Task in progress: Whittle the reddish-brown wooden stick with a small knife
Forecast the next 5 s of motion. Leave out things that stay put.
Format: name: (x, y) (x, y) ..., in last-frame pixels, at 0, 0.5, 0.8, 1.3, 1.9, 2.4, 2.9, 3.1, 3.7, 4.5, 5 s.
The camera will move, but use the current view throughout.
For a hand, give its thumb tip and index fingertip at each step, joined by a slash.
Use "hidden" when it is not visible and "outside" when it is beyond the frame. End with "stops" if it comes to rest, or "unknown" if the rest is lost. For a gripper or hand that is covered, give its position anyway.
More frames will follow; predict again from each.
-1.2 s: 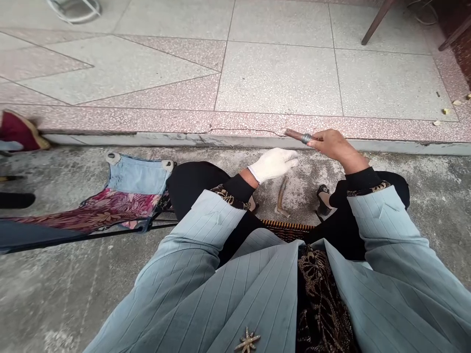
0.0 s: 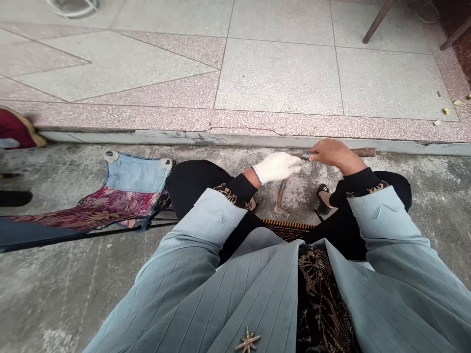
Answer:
reddish-brown wooden stick with wire coil: (331, 154) (321, 161) (322, 136) (337, 155) (325, 128) (333, 152) (328, 127) (331, 129) (326, 170) (337, 149) (325, 169)
left hand: (300, 167)/(296, 170) (300, 157)/(297, 162) (303, 154)/(299, 162) (300, 167)/(296, 171) (298, 151)/(295, 157) (296, 159)/(293, 163) (295, 152)/(293, 158) (301, 164)/(298, 169) (288, 153)/(287, 158) (302, 170)/(296, 175) (289, 152)/(288, 157)
right hand: (310, 159)/(315, 161) (309, 169)/(311, 172) (309, 128)/(314, 142) (311, 162)/(320, 161) (319, 122)/(315, 138) (304, 154)/(315, 156) (323, 123)/(317, 136) (317, 118)/(321, 131) (312, 178)/(316, 173) (312, 151)/(320, 153) (312, 179)/(325, 177)

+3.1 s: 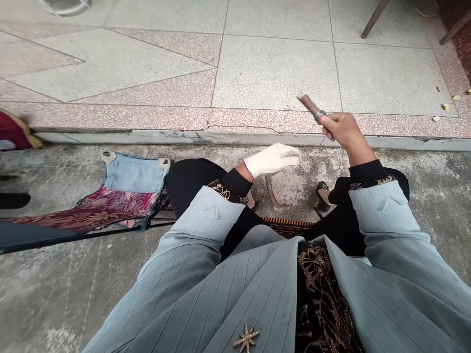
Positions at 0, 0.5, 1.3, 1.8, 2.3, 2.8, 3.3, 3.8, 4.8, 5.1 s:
reddish-brown wooden stick with wire coil: (329, 126) (324, 167) (336, 146) (323, 165) (329, 138) (319, 165) (327, 120) (334, 149) (330, 150) (323, 150)
left hand: (300, 162)/(297, 166) (287, 150)/(286, 155) (300, 167)/(294, 172) (287, 150)/(286, 155) (304, 159)/(299, 166) (295, 156)/(292, 160) (303, 155)/(298, 164) (296, 156)/(292, 162) (286, 151)/(285, 155) (295, 150)/(293, 157)
right hand: (315, 114)/(319, 128) (311, 176)/(315, 170) (310, 149)/(319, 150) (311, 176)/(324, 174) (307, 133)/(316, 141) (307, 175)/(316, 175) (324, 103)/(318, 121) (304, 156)/(315, 157) (305, 157)/(316, 158) (311, 153)/(314, 159)

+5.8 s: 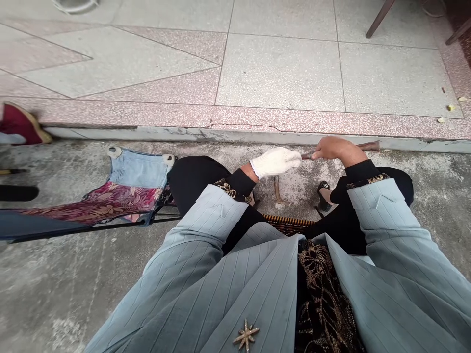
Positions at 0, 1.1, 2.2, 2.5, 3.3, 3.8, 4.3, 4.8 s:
reddish-brown wooden stick with wire coil: (336, 151) (337, 159) (333, 162) (321, 157) (321, 173) (326, 148) (322, 145) (323, 150)
left hand: (299, 163)/(295, 168) (298, 174)/(295, 175) (298, 176)/(295, 176) (298, 167)/(298, 169) (292, 171)/(293, 170) (298, 167)/(295, 166) stops
right hand: (311, 158)/(322, 160) (316, 167)/(327, 168) (308, 171)/(319, 171) (311, 163)/(313, 169) (307, 186)/(317, 183) (305, 141)/(311, 148) (307, 160)/(310, 165) (303, 150)/(310, 155)

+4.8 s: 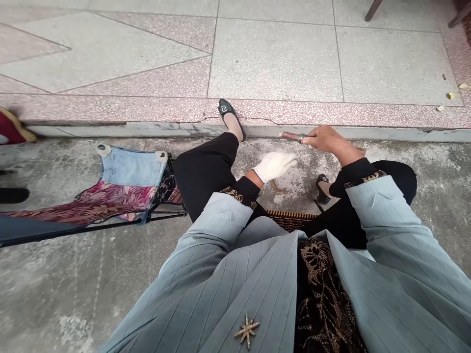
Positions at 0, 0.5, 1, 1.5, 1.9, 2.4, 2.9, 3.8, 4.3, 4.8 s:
reddish-brown wooden stick with wire coil: (321, 142) (318, 145) (328, 147) (316, 143) (328, 140) (320, 165) (324, 138) (326, 137) (328, 154) (312, 154)
right hand: (300, 143)/(308, 148) (306, 151)/(308, 156) (303, 150)/(313, 148) (304, 147)/(308, 154) (304, 134)/(314, 139) (304, 175)/(315, 175) (301, 134)/(309, 142) (302, 132)/(311, 140) (305, 164)/(317, 163) (299, 160)/(310, 163)

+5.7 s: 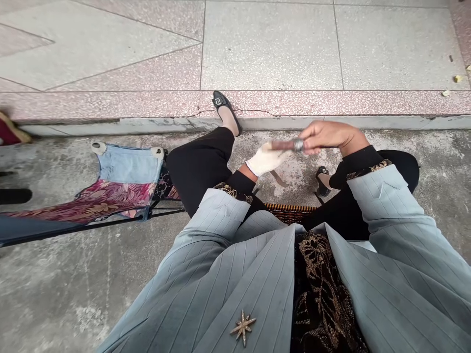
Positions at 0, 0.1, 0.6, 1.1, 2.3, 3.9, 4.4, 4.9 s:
reddish-brown wooden stick with wire coil: (311, 144) (308, 121) (327, 138) (304, 149) (324, 124) (309, 163) (318, 135) (308, 148)
left hand: (292, 151)/(289, 152) (291, 147)/(290, 149) (290, 154)/(286, 152) (289, 151)/(287, 152) (295, 161)/(293, 160) (291, 154)/(289, 155) (298, 164)/(294, 164) (291, 151)/(290, 155)
right hand: (299, 151)/(304, 155) (298, 115)/(299, 130) (303, 144)/(312, 144) (292, 158)/(298, 161) (303, 121)/(311, 125) (300, 173)/(301, 174) (294, 134)/(303, 137) (298, 156)/(301, 161)

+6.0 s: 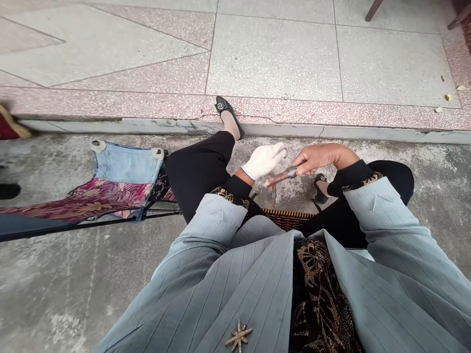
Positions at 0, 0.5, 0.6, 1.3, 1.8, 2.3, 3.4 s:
reddish-brown wooden stick with wire coil: (305, 167) (324, 145) (326, 152) (319, 146) (311, 154) (328, 143) (311, 147)
short curved brown stick: (273, 191) (273, 191) (273, 191) (273, 191) (282, 181) (291, 170) (286, 178)
left hand: (285, 152)/(284, 155) (295, 167)/(290, 169) (293, 164)/(289, 164) (296, 168)/(292, 170) (295, 161)/(293, 164) (290, 157)/(287, 155) (290, 158)/(287, 160)
right hand: (297, 176)/(307, 176) (301, 145)/(300, 141) (306, 159)/(306, 157) (295, 145)/(303, 146) (297, 162)/(297, 165) (301, 144)/(309, 144) (297, 151)/(299, 156)

